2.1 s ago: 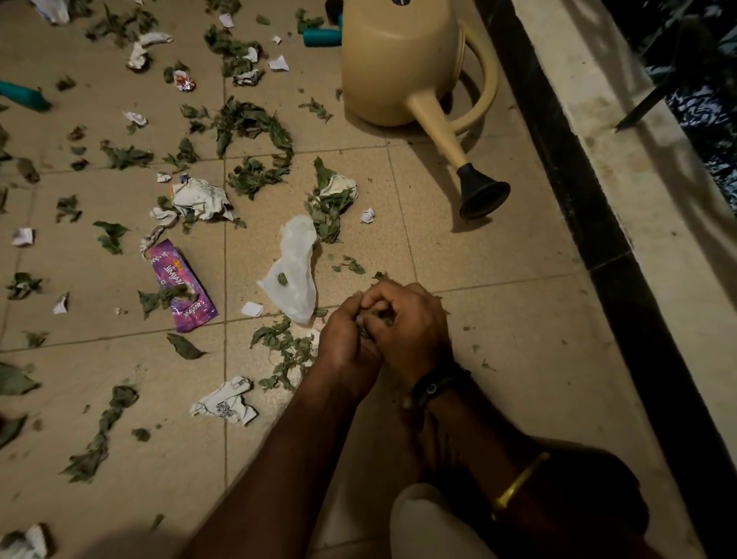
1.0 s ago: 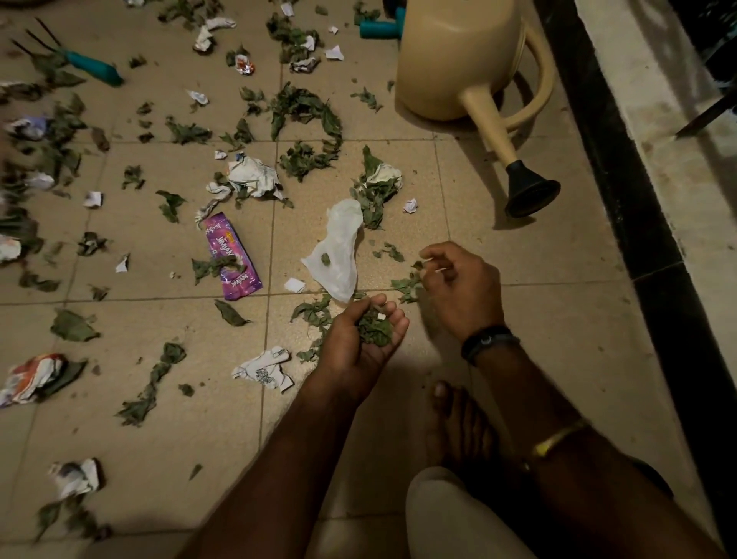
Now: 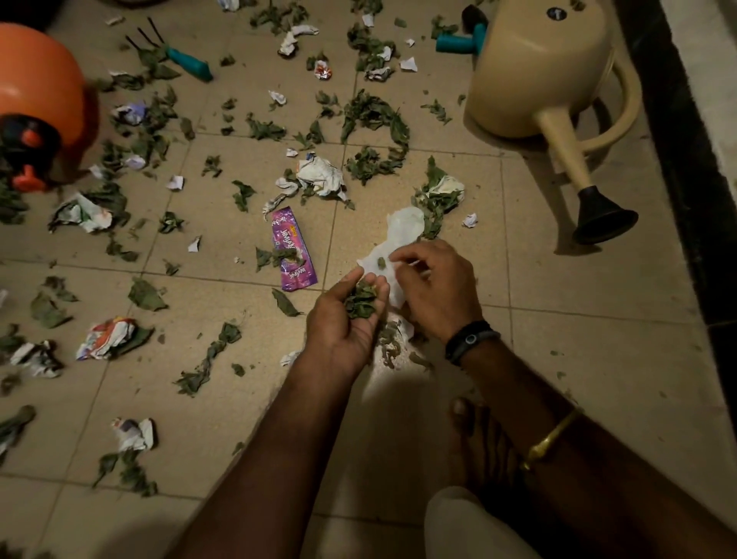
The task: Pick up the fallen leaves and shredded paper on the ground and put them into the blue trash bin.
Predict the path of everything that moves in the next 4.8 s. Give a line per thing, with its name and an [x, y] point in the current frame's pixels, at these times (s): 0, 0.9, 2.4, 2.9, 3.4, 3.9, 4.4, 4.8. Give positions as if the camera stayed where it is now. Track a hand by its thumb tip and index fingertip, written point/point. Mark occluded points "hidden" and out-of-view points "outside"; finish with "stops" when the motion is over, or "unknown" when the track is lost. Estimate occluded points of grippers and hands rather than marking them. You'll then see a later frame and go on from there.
white crumpled tissue: [395, 244] [361, 284] [384, 253] [402, 252] outside hidden hidden hidden
small bunch of green leaves: [360, 301] [349, 304] [378, 261] [397, 259] hidden hidden hidden hidden
clump of leaves with paper scrap: [439, 196] [439, 196] [423, 216] [461, 253] hidden hidden hidden hidden
left hand: [365, 281]/[372, 271] [360, 288]/[359, 270] [383, 230]/[389, 229] [401, 227]/[406, 228] unknown
right hand: [399, 262]/[394, 255] [389, 267]/[379, 262] [419, 234]/[416, 221] [456, 235]/[455, 227] unknown

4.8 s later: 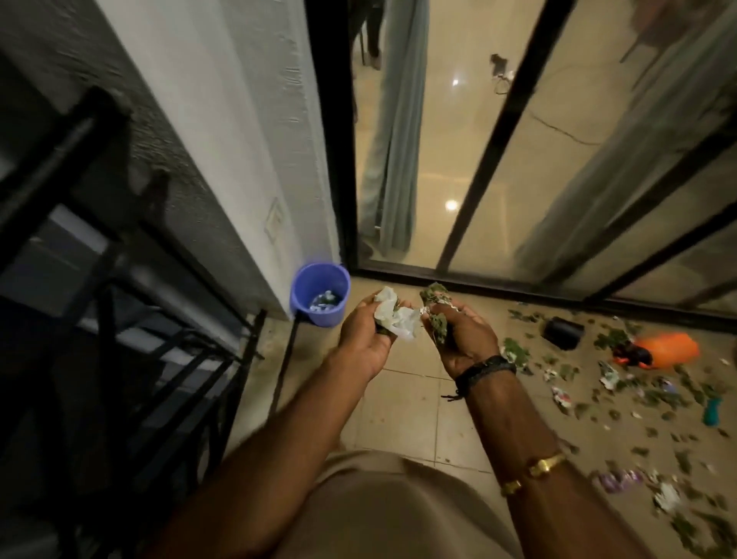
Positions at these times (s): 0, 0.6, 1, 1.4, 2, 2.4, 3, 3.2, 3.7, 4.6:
white crumpled tissue: [394, 315] [322, 297] [319, 306] [318, 297] [318, 297] [318, 297] [318, 297] [318, 297] hidden hidden
clump of leaves with paper scrap: [436, 311] [347, 277] [334, 296] [325, 305] [325, 305] [325, 305] hidden hidden hidden hidden
left hand: [389, 299]/[391, 295] [308, 255]/[308, 254] [308, 271]/[308, 271] [308, 270]/[304, 275] [352, 235]/[357, 236] [450, 311]/[454, 312] [656, 525]/[662, 525] [734, 556]/outside outside [594, 514]/[594, 512]
right hand: [428, 312]/[431, 298] [329, 247]/[331, 239] [320, 266]/[319, 264] [326, 269]/[325, 267] [375, 240]/[376, 236] [474, 329]/[478, 324] [681, 557]/[690, 553] outside outside [584, 546]/[616, 544]

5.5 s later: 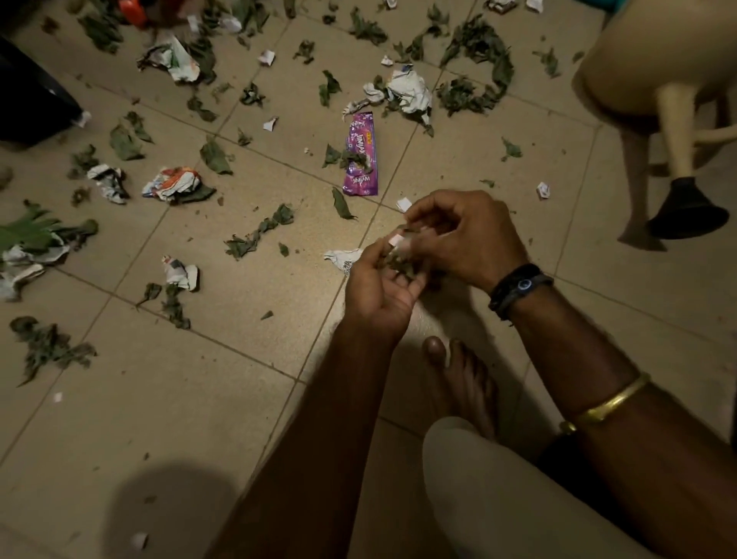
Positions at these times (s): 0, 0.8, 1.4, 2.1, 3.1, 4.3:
purple candy wrapper: [360, 154] [360, 154] [360, 154] [360, 154] [361, 156] [267, 261]
pile of wilted leaves with paper bit: [401, 258] [391, 267] [361, 249] [294, 263] [325, 242] hidden
crumpled white printed paper: [343, 259] [343, 259] [341, 263] [338, 267] [318, 234] hidden
left hand: [393, 241]/[409, 236] [377, 247]/[396, 246] [353, 229]/[368, 229] [283, 249]/[300, 242] [317, 207]/[323, 207] [252, 247]/[247, 239]
right hand: [405, 241]/[408, 219] [408, 265]/[408, 255] [401, 213]/[402, 210] [350, 279]/[348, 276] [347, 150]/[374, 158] [343, 216]/[333, 222]

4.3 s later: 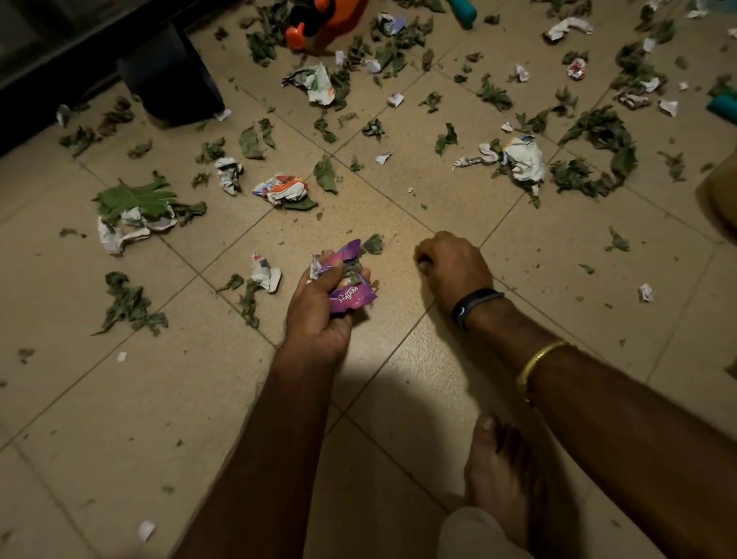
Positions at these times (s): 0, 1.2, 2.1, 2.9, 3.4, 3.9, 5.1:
purple candy wrapper: [349, 285] [278, 297] [314, 300] hidden hidden hidden outside
narrow green leaf: [424, 260] [263, 284] [298, 286] hidden hidden hidden hidden
long strand of wilted leaves: [371, 246] [312, 276] hidden hidden hidden hidden hidden
left hand: [347, 270]/[340, 260] [261, 280]/[253, 266] [296, 280]/[290, 268] unknown
right hand: [433, 262]/[420, 264] [326, 314]/[313, 273] [388, 289]/[375, 293] unknown

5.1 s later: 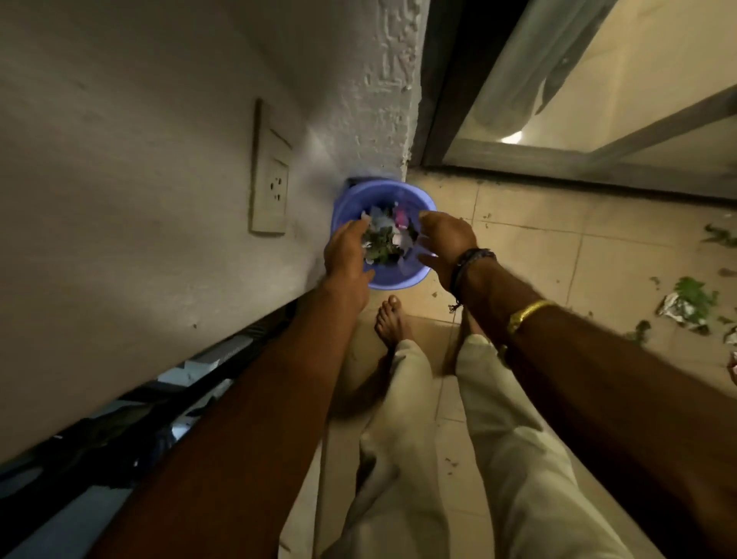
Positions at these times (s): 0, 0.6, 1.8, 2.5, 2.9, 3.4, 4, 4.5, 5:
crumpled paper scrap with leaves: [685, 390] [685, 390] [685, 390] [662, 376] [682, 386] [670, 382] [692, 380] [666, 379] [690, 372]
clump of wilted green leaves: [634, 336] [634, 336] [634, 336] [634, 336] [632, 333] [608, 361] [666, 360] [651, 367] [669, 354]
left hand: [369, 218]/[368, 224] [600, 280]/[597, 278] outside [694, 384]/[689, 381] [671, 359]/[666, 340] [642, 366]/[643, 365] [713, 382]/[711, 363] [660, 337]/[656, 325] [695, 370]/[695, 362]
right hand: [417, 220]/[418, 214] [632, 309]/[631, 298] outside [678, 387]/[672, 380] [699, 390]/[703, 382] [690, 387]/[698, 382] [725, 386]/[734, 382] [701, 384]/[708, 380] [735, 380]/outside

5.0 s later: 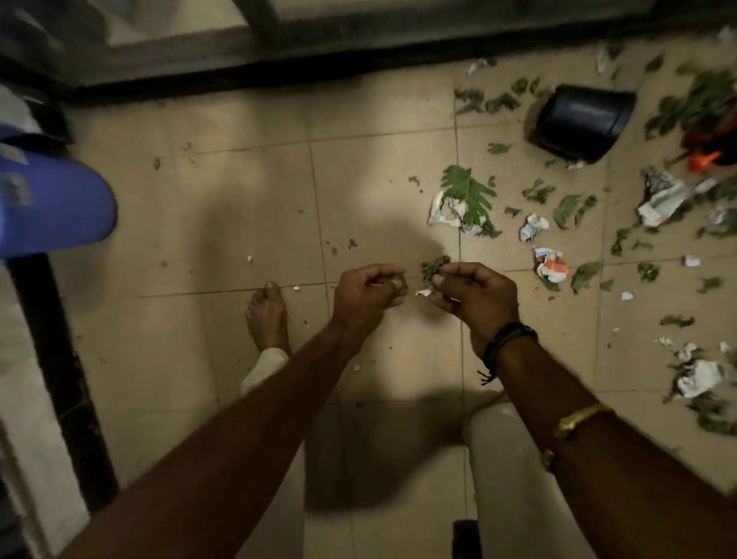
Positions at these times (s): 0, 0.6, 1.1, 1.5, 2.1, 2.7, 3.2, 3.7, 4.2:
crumpled paper scrap with leaves: [428, 287] [49, 242] outside outside hidden hidden hidden hidden hidden
clump of wilted green leaves: [434, 270] [110, 217] outside outside hidden hidden hidden hidden hidden
curled green leaf: [684, 323] [684, 323] [684, 323] [684, 323] [684, 323] [684, 323] [684, 323] [668, 326] [619, 292]
twisted white paper strip: hidden hidden hidden hidden hidden hidden hidden [643, 339] [609, 307]
left hand: [398, 284]/[402, 273] outside outside outside [526, 251]/[532, 242] outside [670, 330]/[672, 331] [655, 306]/[657, 303] [636, 283]/[642, 286]
right hand: [436, 285]/[442, 274] outside outside outside [608, 234]/[621, 218] outside [679, 336]/[707, 334] [664, 329]/[671, 324] [663, 288]/[670, 270]

